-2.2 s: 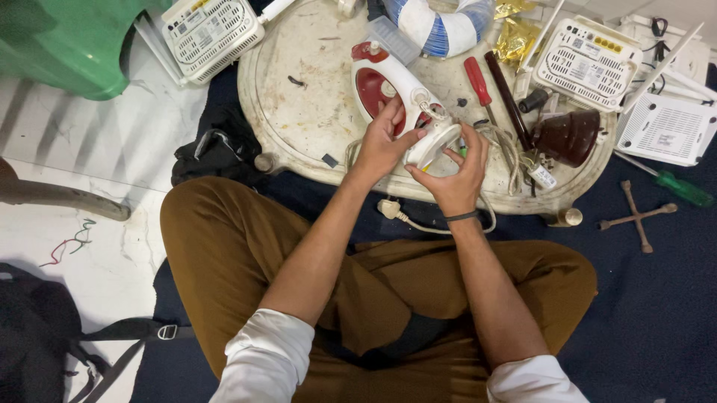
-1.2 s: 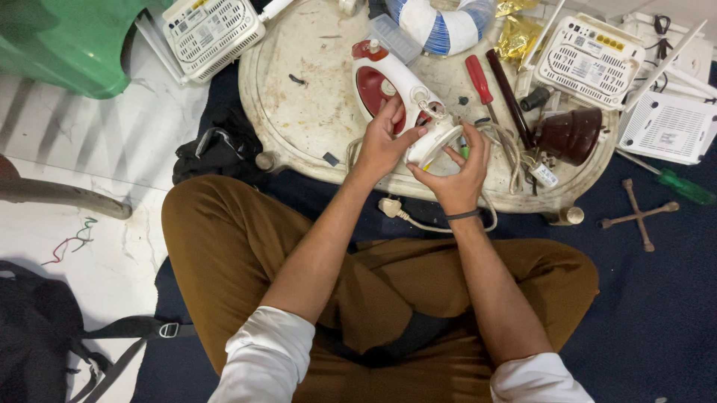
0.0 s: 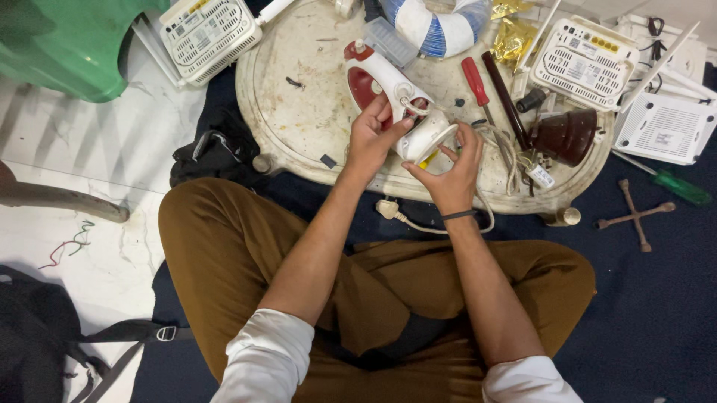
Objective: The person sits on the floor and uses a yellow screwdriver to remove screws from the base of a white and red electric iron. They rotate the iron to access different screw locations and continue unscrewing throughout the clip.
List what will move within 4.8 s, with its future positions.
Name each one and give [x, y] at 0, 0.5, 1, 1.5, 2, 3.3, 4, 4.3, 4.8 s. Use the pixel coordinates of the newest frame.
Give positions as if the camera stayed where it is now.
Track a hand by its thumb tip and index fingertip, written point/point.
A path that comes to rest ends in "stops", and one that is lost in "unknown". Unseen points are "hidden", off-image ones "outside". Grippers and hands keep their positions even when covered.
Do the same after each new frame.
left hand: [411, 124]/[403, 86] [416, 130]/[408, 90] [425, 138]/[410, 93] [432, 150]/[408, 94] [433, 156]/[412, 98] [407, 134]/[397, 94] [409, 133]/[403, 96] [411, 132]/[405, 100] [417, 137]/[408, 100]
right hand: [405, 164]/[459, 121] [403, 165]/[457, 117] [410, 164]/[461, 116] [411, 166]/[461, 117] [413, 164]/[462, 115] [434, 144]/[437, 138] [433, 145]/[442, 141] [439, 141]/[448, 135] [433, 146]/[443, 131]

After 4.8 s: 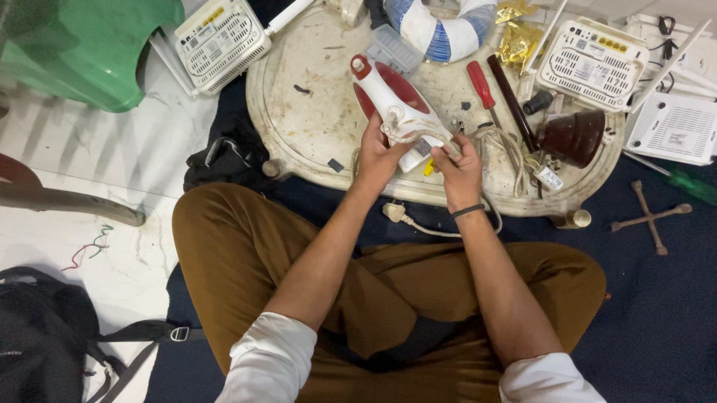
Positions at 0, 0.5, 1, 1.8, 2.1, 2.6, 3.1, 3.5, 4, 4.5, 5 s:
white and red electric iron: [398, 110] [398, 110] [387, 108] [349, 98] [382, 116] [410, 119] [430, 114] [422, 110] [424, 98] stops
left hand: [416, 140]/[406, 103] [408, 129]/[403, 103] [383, 118]/[382, 101] [306, 107]/[327, 84] [338, 121]/[356, 103] [366, 136]/[383, 121] [403, 194]/[408, 197] [395, 125]/[397, 113] [394, 145]/[397, 114] [400, 137]/[390, 110] [405, 181]/[402, 93]
right hand: [434, 149]/[444, 133] [429, 150]/[432, 130] [399, 179]/[433, 123] [394, 180]/[426, 121] [395, 186]/[439, 119] [403, 163]/[447, 115] [420, 159]/[460, 105] [402, 178]/[421, 119] [406, 172]/[425, 124] [413, 171]/[420, 128] [410, 169]/[419, 125]

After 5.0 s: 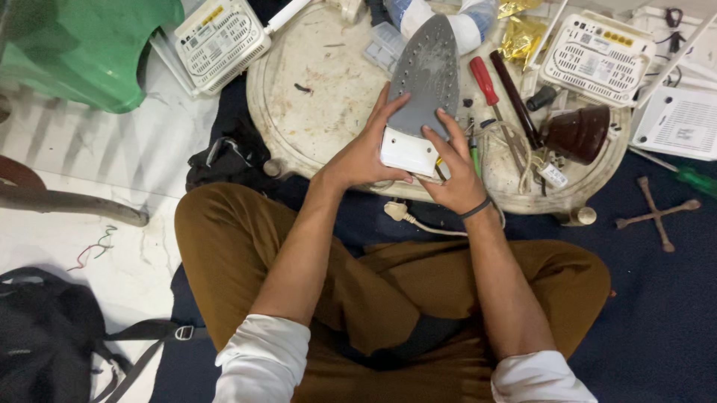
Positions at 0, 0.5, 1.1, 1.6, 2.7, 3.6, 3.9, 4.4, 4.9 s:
white and red electric iron: [422, 98] [415, 96] [409, 95] [407, 93] [413, 93] stops
yellow screwdriver: [439, 163] [439, 163] [445, 157] [449, 147] [476, 120] [468, 135] stops
left hand: [408, 184]/[405, 96] [406, 176]/[401, 114] [408, 172]/[397, 110] [407, 167]/[392, 106] [409, 168]/[401, 110] stops
right hand: [413, 172]/[422, 128] [421, 177]/[422, 124] [450, 168]/[441, 157] [453, 154]/[445, 143] [479, 123]/[484, 102] [464, 139]/[465, 122] [457, 144]/[455, 131] stops

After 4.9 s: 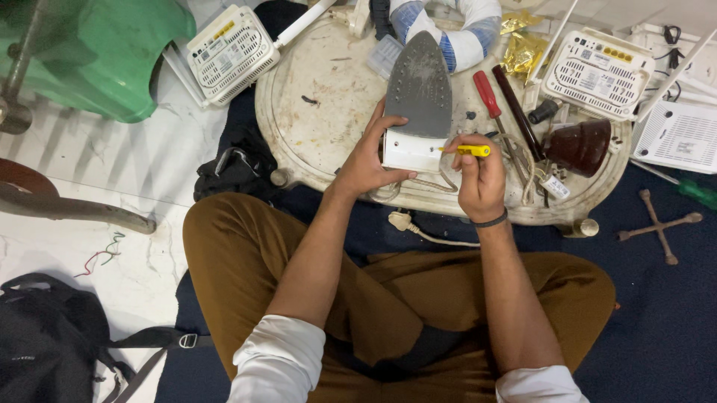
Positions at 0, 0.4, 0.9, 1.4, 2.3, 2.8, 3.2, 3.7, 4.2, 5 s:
right hand: [465, 153]/[462, 139] [461, 157]/[458, 138] [465, 156]/[463, 141] [460, 152]/[458, 138] [464, 140]/[469, 129] [461, 138]/[486, 113] [462, 146]/[470, 112] [471, 145]/[466, 129] [459, 141]/[467, 130] [462, 147]/[456, 132]

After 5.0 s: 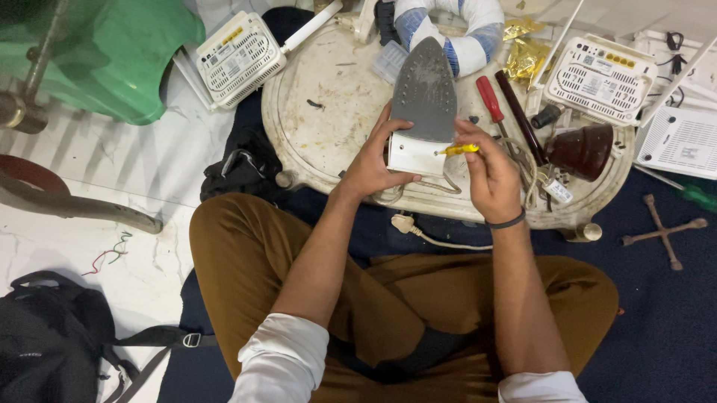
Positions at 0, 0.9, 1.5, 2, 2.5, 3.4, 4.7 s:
right hand: [466, 150]/[460, 136] [465, 150]/[476, 128] [472, 150]/[475, 131] [470, 159]/[477, 134] [490, 160]/[475, 148] [466, 163]/[478, 156] [460, 161]/[473, 159]

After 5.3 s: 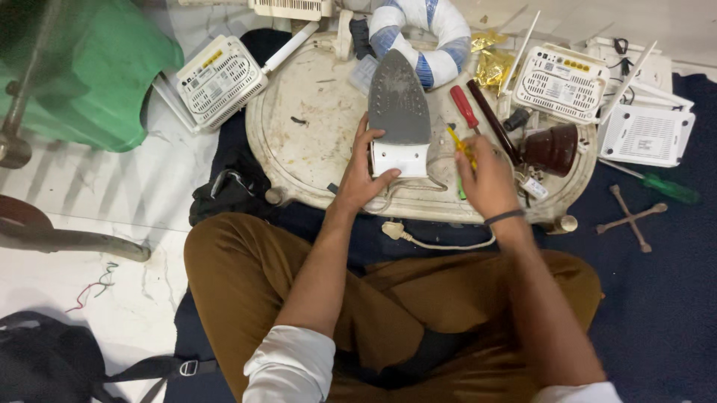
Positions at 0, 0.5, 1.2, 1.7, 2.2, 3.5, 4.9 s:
white and red electric iron: [399, 115] [394, 114] [407, 113] [411, 126] [404, 135] [412, 135] [420, 130]
yellow screwdriver: [462, 148] [446, 165] [443, 167] [435, 169] [425, 164] [450, 169] [448, 165]
left hand: [401, 171]/[383, 129] [392, 166]/[372, 125] [395, 155]/[381, 116] [341, 130]/[343, 122] [354, 154]/[348, 143] [366, 140]/[361, 140] [376, 150]/[371, 153]
right hand: [455, 151]/[464, 142] [425, 172]/[431, 166] [425, 171]/[430, 158] [419, 171]/[415, 168] [422, 172]/[423, 187] [434, 171]/[432, 170] [418, 179]/[455, 139]

